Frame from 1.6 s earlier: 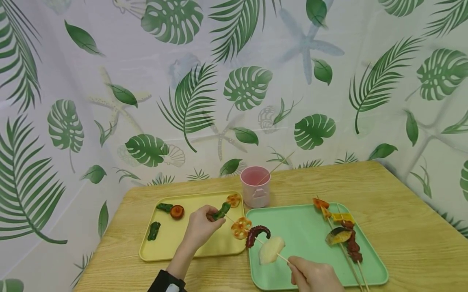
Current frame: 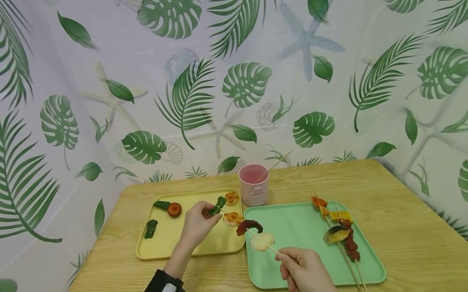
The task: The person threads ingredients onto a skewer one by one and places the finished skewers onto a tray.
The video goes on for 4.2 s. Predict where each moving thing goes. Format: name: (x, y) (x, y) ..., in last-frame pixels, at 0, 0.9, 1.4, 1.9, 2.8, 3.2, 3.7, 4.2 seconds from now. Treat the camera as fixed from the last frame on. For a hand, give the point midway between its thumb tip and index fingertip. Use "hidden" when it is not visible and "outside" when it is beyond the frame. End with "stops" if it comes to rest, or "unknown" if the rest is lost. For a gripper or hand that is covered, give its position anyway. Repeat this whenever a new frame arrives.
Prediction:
skewer with potato, octopus and lotus root: (254, 234) (254, 232) (256, 231) (254, 233) (254, 229) (261, 242) (266, 244) (268, 245)
green pepper piece: (218, 206) (220, 201) (221, 202) (218, 204) (220, 193) (233, 201) (237, 204) (241, 202)
left hand: (227, 206) (229, 203) (229, 204) (228, 205) (228, 195) (239, 202) (243, 204) (247, 202)
right hand: (279, 248) (278, 246) (278, 245) (279, 247) (276, 242) (280, 263) (286, 268) (286, 270)

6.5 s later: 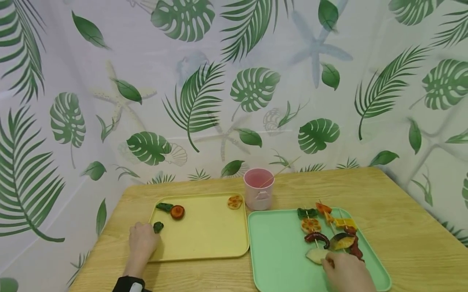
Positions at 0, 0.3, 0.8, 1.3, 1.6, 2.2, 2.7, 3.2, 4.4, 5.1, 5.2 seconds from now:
green pepper piece: (157, 228) (173, 224) (194, 232) (199, 232) (203, 228) (224, 222) (241, 220) (246, 222) (246, 226) stops
bamboo skewer: hidden hidden (276, 175) (282, 173) (300, 170) (322, 248) (271, 257) (265, 259) (262, 256) (265, 251) (265, 250)
left hand: (167, 228) (184, 223) (204, 230) (208, 230) (213, 226) (232, 220) (245, 217) (248, 218) (248, 222) stops
right hand: (321, 253) (305, 201) (285, 167) (288, 166) (313, 161) (313, 207) (269, 246) (263, 247) (261, 246) (262, 242) (262, 241)

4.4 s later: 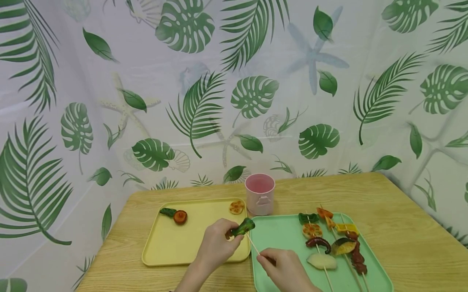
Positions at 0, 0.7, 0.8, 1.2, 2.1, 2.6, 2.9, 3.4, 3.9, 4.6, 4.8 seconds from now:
green pepper piece: (244, 227) (243, 228) (243, 228) (233, 220) (223, 213) (223, 205) (223, 207) (220, 204) (220, 204) (222, 203) (226, 205)
bamboo skewer: (261, 258) (263, 253) (263, 252) (261, 250) (266, 248) (261, 244) (262, 244) (262, 238) stops
left hand: (248, 226) (248, 229) (248, 228) (240, 219) (231, 214) (230, 207) (231, 209) (229, 207) (229, 205) (231, 206) (233, 208)
right hand: (261, 250) (262, 245) (261, 244) (261, 246) (292, 261) (290, 258) (291, 256) stops

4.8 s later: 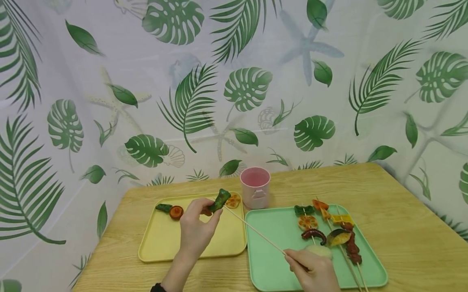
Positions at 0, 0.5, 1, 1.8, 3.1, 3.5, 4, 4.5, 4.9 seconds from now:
green pepper piece: (220, 200) (225, 205) (243, 215) (250, 224) (256, 230) (255, 229) (257, 229) (281, 226) (281, 232)
bamboo skewer: (258, 232) (257, 235) (254, 227) (248, 224) (252, 228) (251, 229) (250, 224) (272, 215) (272, 221)
left hand: (227, 203) (231, 208) (248, 217) (254, 224) (259, 227) (258, 226) (259, 226) (203, 209) (188, 209)
right hand: (288, 247) (283, 247) (273, 236) (267, 233) (267, 235) (266, 233) (267, 233) (287, 230) (287, 236)

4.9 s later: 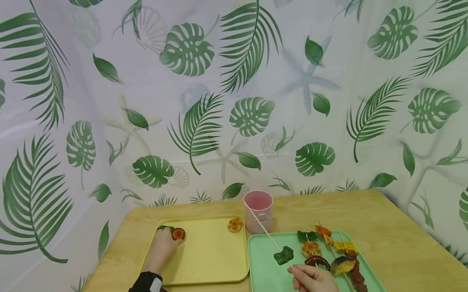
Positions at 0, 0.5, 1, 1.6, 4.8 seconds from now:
green pepper piece: (284, 255) (281, 261) (277, 265) (280, 270) (267, 275)
bamboo skewer: (275, 243) (271, 249) (266, 253) (259, 257) (251, 260)
round red-brown mushroom: (178, 234) (179, 234) (184, 237) (208, 232) (224, 230)
left hand: (189, 229) (190, 231) (198, 231) (217, 227) (226, 220)
right hand: (290, 259) (288, 264) (285, 267) (293, 269) (280, 280)

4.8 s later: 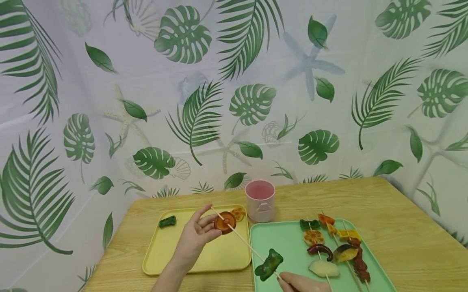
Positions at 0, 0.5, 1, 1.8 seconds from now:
green pepper piece: (268, 265) (263, 258) (258, 252) (258, 249)
bamboo skewer: (253, 251) (250, 245) (248, 239) (251, 240)
round red-brown mushroom: (225, 222) (222, 212) (235, 219) (248, 235)
left hand: (228, 212) (226, 204) (237, 213) (250, 225)

